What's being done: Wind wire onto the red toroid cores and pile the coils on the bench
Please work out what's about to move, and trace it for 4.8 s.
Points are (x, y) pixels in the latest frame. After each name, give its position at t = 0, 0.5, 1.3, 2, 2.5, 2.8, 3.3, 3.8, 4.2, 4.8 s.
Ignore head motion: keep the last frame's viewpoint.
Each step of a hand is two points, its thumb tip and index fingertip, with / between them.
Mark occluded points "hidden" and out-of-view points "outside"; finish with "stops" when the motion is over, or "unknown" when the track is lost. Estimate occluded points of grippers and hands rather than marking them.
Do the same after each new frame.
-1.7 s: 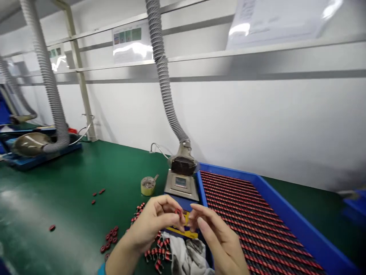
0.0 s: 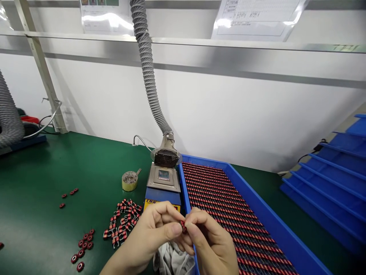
left hand: (185, 225)/(184, 225) (184, 222)/(184, 224) (187, 232)/(185, 221) (184, 231)/(179, 225) (190, 242)/(186, 232) (198, 246)/(184, 228) (192, 239)/(182, 226) (181, 222)/(180, 222) (187, 227)/(185, 227) (181, 225)/(185, 229)
right hand: (190, 220)/(185, 234) (189, 219)/(188, 234) (207, 230)/(201, 233) (188, 227)/(183, 237) (187, 223)/(183, 236) (205, 215)/(202, 230) (185, 220)/(182, 233) (187, 221)/(185, 231) (197, 220)/(197, 223) (187, 225)/(185, 240)

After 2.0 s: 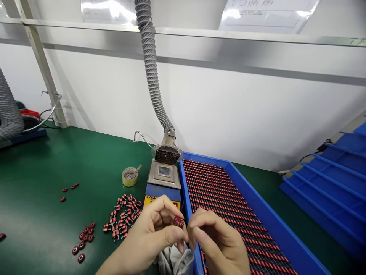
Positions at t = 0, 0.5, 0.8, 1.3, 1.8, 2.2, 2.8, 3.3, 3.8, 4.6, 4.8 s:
red wire-wound toroid coil: (179, 222) (183, 227) (183, 228) (181, 225) (182, 221) (185, 227) (183, 228) (186, 229) (185, 228) (184, 225) (185, 225)
left hand: (187, 228)/(181, 222) (192, 239)/(188, 229) (199, 243)/(185, 225) (194, 236)/(183, 223) (184, 219)/(182, 219) (189, 224)/(187, 224) (184, 223)/(187, 226) (189, 228)/(187, 227) (186, 223)/(186, 225) (188, 219)/(185, 222) (187, 220)/(185, 223)
right hand: (190, 224)/(185, 234) (189, 220)/(185, 233) (208, 213)/(205, 227) (187, 218)/(184, 230) (190, 218)/(187, 228) (199, 218)/(200, 221) (190, 223)/(186, 237) (189, 224)/(185, 237) (189, 223)/(188, 236) (187, 215)/(185, 230) (187, 217)/(183, 231)

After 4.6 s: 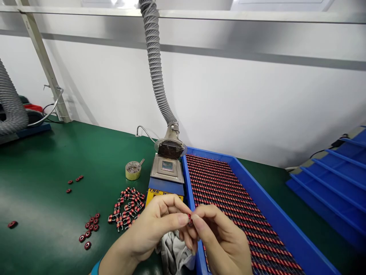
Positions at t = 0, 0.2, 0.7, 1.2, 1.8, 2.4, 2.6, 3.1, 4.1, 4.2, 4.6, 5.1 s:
left hand: (194, 215)/(190, 217) (193, 215)/(190, 218) (193, 214)/(189, 217) (190, 214)/(196, 213) (195, 230)/(189, 223) (199, 229)/(189, 220) (198, 233)/(188, 220) (191, 217)/(188, 215) (191, 213)/(189, 220) (189, 214)/(189, 220) (191, 215)/(190, 219) (190, 215)/(197, 213)
right hand: (193, 210)/(190, 225) (192, 212)/(189, 226) (192, 212)/(189, 225) (196, 209)/(193, 215) (194, 218)/(183, 207) (194, 219)/(189, 222) (193, 218)/(187, 224) (197, 217)/(190, 221) (191, 211)/(187, 223) (191, 212)/(188, 225) (192, 210)/(189, 223) (198, 218)/(195, 219)

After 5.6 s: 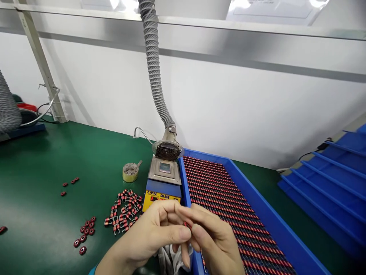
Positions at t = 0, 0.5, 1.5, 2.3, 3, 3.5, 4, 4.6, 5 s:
left hand: (193, 231)/(188, 229) (196, 229)/(189, 230) (176, 212)/(183, 226) (174, 209)/(183, 225) (174, 210)/(183, 225) (176, 214)/(185, 224) stops
right hand: (193, 224)/(178, 213) (196, 230)/(194, 229) (188, 219)/(191, 213) (193, 217)/(190, 219) (188, 221)/(187, 217) (199, 213)/(194, 245) (190, 215)/(184, 227) (187, 218)/(184, 218) (190, 217)/(183, 225)

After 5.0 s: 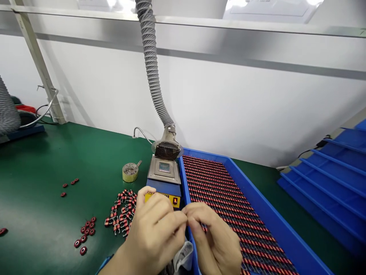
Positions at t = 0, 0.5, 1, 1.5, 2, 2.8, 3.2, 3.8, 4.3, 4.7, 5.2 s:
red wire-wound toroid coil: hidden hidden hidden hidden (175, 210) (179, 211) (179, 209) (173, 216) (172, 219) (174, 216) (173, 216)
left hand: (176, 212)/(185, 225) (178, 213)/(184, 228) (178, 213)/(184, 229) (180, 216)/(185, 230) (176, 200)/(177, 204) (180, 213)/(185, 214) (165, 199)/(165, 191) (159, 193)/(159, 194) (158, 192)/(160, 201) (174, 205)/(175, 210) (166, 207)/(170, 199)
right hand: (189, 216)/(181, 223) (186, 219)/(183, 218) (185, 221)/(184, 216) (202, 208)/(200, 215) (176, 211)/(178, 205) (180, 207)/(180, 201) (183, 208)/(181, 202) (177, 212)/(183, 211) (175, 217)/(184, 217) (178, 213)/(185, 215) (174, 215)/(177, 207)

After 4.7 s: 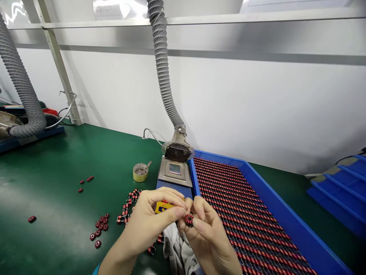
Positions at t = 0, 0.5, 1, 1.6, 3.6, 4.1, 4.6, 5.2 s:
red wire-wound toroid coil: hidden hidden hidden hidden hidden hidden (184, 212) (200, 218)
left hand: (188, 209)/(190, 214) (180, 210)/(184, 202) (179, 204)/(186, 217) (188, 206)/(184, 209) (94, 214)/(93, 212) (93, 232)/(94, 230) (188, 217)/(181, 209) (209, 231)/(202, 214)
right hand: (193, 217)/(200, 220) (188, 219)/(192, 212) (196, 221)/(197, 214) (193, 215)/(195, 215) unknown

